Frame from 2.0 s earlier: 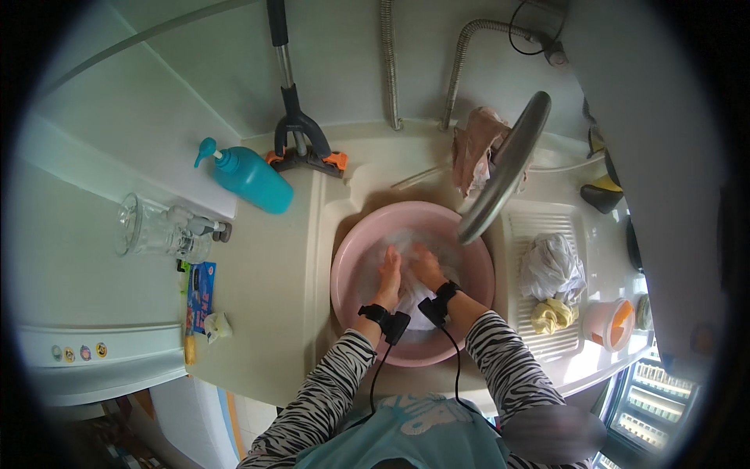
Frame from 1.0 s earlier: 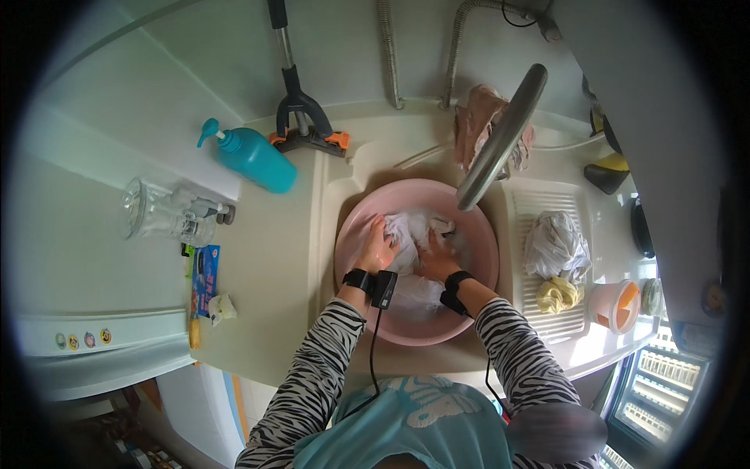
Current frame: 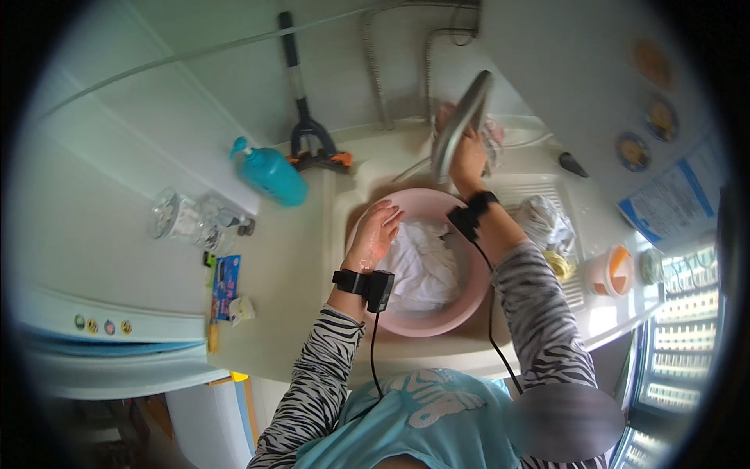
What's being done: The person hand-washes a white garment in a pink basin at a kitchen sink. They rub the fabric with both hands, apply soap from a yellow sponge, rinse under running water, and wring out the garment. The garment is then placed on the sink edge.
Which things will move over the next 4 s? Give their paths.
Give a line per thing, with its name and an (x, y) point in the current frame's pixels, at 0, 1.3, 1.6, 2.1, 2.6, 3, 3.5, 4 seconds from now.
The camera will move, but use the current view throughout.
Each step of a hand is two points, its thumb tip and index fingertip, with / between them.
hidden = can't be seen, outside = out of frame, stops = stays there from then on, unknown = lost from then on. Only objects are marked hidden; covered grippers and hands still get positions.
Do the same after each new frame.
worn pink rag: (471, 135) (415, 270) (416, 300) (392, 312) (400, 311) (420, 260) (452, 320) (448, 319)
left hand: (388, 210)/(390, 203) (349, 187)/(333, 165) (351, 192)/(331, 167) (343, 191)/(325, 172) (360, 208)/(364, 198) (393, 233)/(387, 205) (442, 297)/(456, 282) (439, 284)/(449, 275)
right hand: (445, 135)/(454, 134) (432, 258)/(422, 255) (430, 291)/(413, 286) (392, 311)/(378, 304) (369, 308)/(367, 304) (424, 227)/(412, 234) (460, 182)/(441, 220) (517, 185)/(469, 212)

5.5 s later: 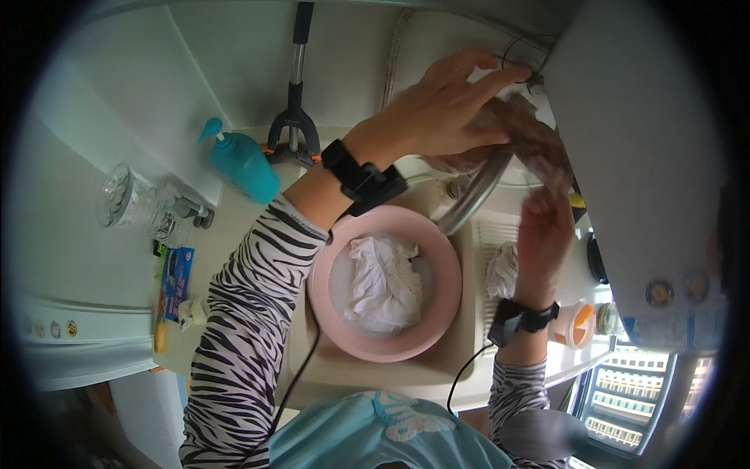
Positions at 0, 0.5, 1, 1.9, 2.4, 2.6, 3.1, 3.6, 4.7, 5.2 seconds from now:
white garment with black-striped trim: (382, 284) (382, 284) (382, 284) (382, 284) (382, 284) (382, 284) (384, 285) (378, 292) (378, 299) (382, 302)
worn pink rag: (510, 138) (492, 151) stops
small plain white cloth: hidden hidden hidden (381, 218) (465, 128) hidden hidden hidden hidden hidden
left hand: (504, 130)/(519, 77) (376, 225)/(371, 218) (408, 221)/(398, 224) (368, 216)/(372, 201) (456, 127)/(466, 128) (467, 136)/(477, 138) (366, 237)/(367, 232) (343, 300)/(343, 274) (359, 268)/(370, 265) (369, 274)/(373, 276)
right hand: (564, 189)/(562, 186) (547, 230)/(534, 220) (495, 261)/(488, 258) (431, 279)/(424, 281) (445, 295)/(439, 299) (453, 292)/(448, 297) (405, 255)/(412, 247) (405, 270)/(419, 258) (366, 293)/(373, 284) (387, 266)/(395, 269)

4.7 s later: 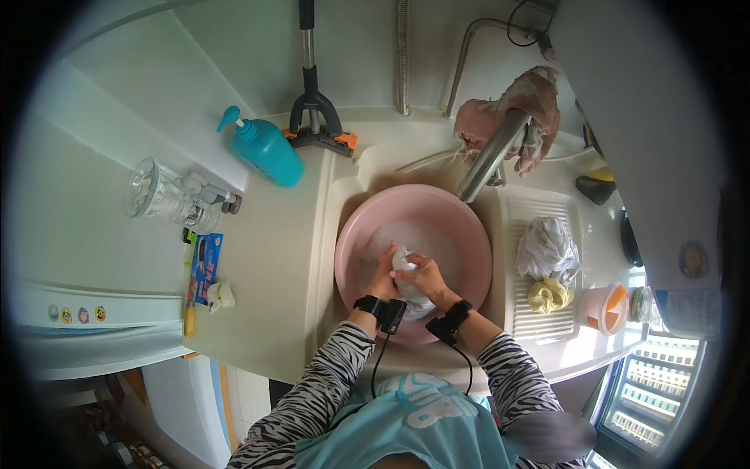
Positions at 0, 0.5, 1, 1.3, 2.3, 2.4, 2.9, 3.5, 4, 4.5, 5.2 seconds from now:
white garment with black-striped trim: (408, 279) (412, 282) (407, 248) (409, 270) (406, 256) (406, 256) (412, 252) (424, 232) (416, 267) (428, 283) (417, 262)
left hand: (389, 248)/(400, 245) (399, 254)/(403, 257) (404, 270)/(400, 243) (385, 240)/(396, 238) (401, 279)/(403, 249) (399, 283)/(401, 250) (411, 275)/(405, 275) (376, 134)/(387, 147) (360, 251)/(359, 227) (339, 207)/(362, 182) (412, 258)/(408, 226)
right hand: (395, 273)/(403, 263) (417, 246)/(426, 249) (417, 260)/(419, 242) (394, 267)/(402, 249) (418, 271)/(416, 247) (419, 268)/(416, 245) (436, 300)/(440, 273) (467, 233)/(476, 224) (472, 239)/(471, 234) (533, 247)/(522, 225) (428, 254)/(431, 232)

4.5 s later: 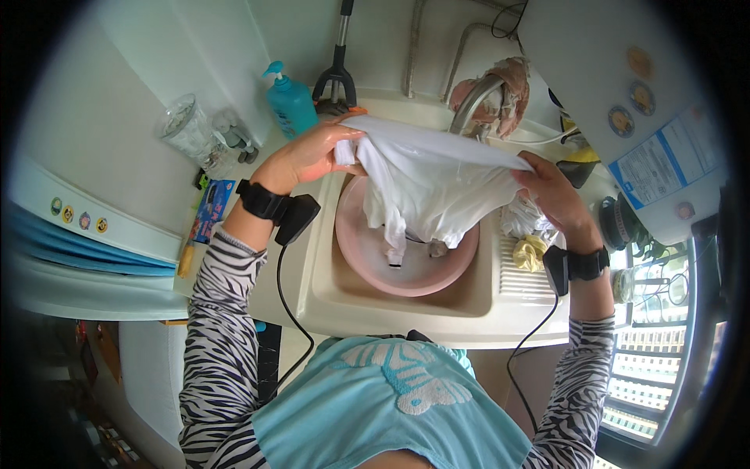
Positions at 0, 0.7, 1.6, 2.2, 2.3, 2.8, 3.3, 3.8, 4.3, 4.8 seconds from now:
white garment with black-striped trim: (428, 182) (409, 236) (410, 238) (408, 236) (407, 234) (412, 248) (402, 236) (409, 235) (413, 240) (409, 244)
left hand: (359, 130)/(376, 121) (404, 232)/(402, 203) (409, 217)/(413, 220) (402, 222)/(401, 206) (402, 206)/(400, 200) (404, 214)/(409, 217) (396, 230)/(392, 211) (389, 200)/(395, 203) (404, 210)/(398, 213) (399, 215)/(401, 209)
right hand: (512, 175)/(501, 163) (419, 230)/(423, 210) (410, 213)/(412, 217) (410, 223)/(414, 210) (405, 219)/(412, 211) (401, 217)/(406, 217) (406, 224)/(409, 214) (393, 222)/(397, 220) (414, 208)/(420, 209) (416, 227)/(420, 207)

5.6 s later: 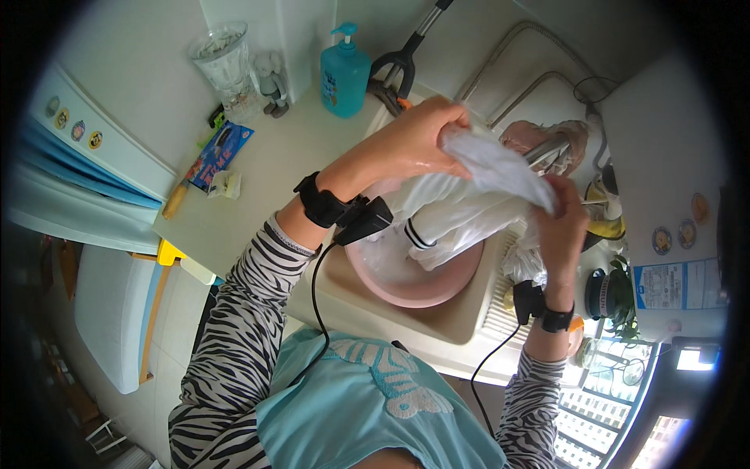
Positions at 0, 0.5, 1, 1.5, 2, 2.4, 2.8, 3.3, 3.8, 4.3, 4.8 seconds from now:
white garment with black-striped trim: (469, 199) (406, 227) (412, 241) (483, 187) (439, 226) (455, 202) (436, 222) (435, 231) (430, 231) (433, 235) (423, 259)
left hand: (464, 174)/(457, 137) (402, 239)/(404, 231) (410, 230)/(415, 219) (461, 237)/(451, 158) (432, 197)/(449, 181) (447, 190)/(466, 168) (393, 203)/(414, 211) (420, 211)/(428, 216) (412, 212)/(415, 212) (436, 235)/(429, 211) (423, 268)/(430, 245)
right hand: (527, 207)/(540, 181) (409, 245)/(414, 231) (428, 238)/(426, 227) (505, 174)/(516, 159) (428, 264)/(460, 234) (445, 222)/(457, 211) (466, 206)/(471, 202) (446, 230)/(441, 218) (444, 234)/(449, 216) (446, 219)/(429, 218) (423, 248)/(412, 249)

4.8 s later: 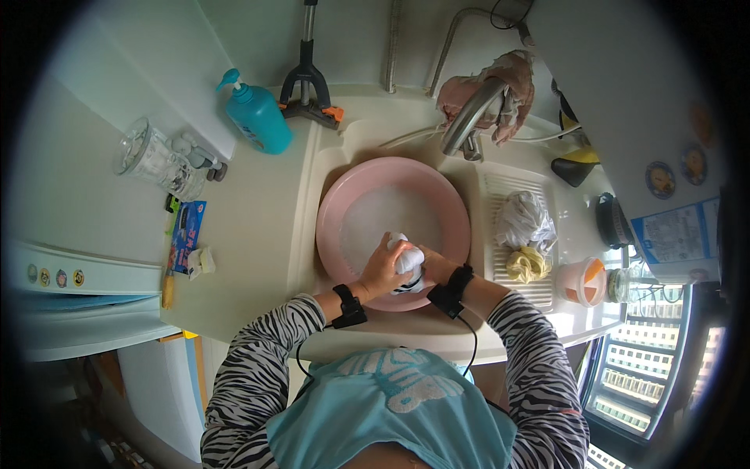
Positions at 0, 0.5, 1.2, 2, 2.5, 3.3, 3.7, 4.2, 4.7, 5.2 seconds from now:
white garment with black-striped trim: (407, 260) (533, 179) (544, 183) stops
cream sock with dark markings: (200, 261) (200, 261) (252, 238) (409, 240) (410, 229) (423, 231) (414, 243) (417, 239) (414, 252) (412, 239)
left hand: (412, 268)/(410, 243) (379, 266)/(377, 249) (242, 236)/(241, 237) (389, 231)/(392, 231) (400, 236)/(398, 215) (412, 242)/(407, 229) (410, 250)/(404, 233) (416, 248)/(410, 233) (405, 233)/(401, 223) (402, 241)/(394, 227)
right hand: (406, 247)/(397, 251) (573, 171)/(560, 158) (453, 211)/(442, 208) (424, 228)/(418, 223) (437, 223)/(437, 225) (442, 230)/(436, 229) (428, 238)/(432, 228) (425, 233)/(419, 228) (421, 233)/(411, 232) (435, 231)/(427, 235)

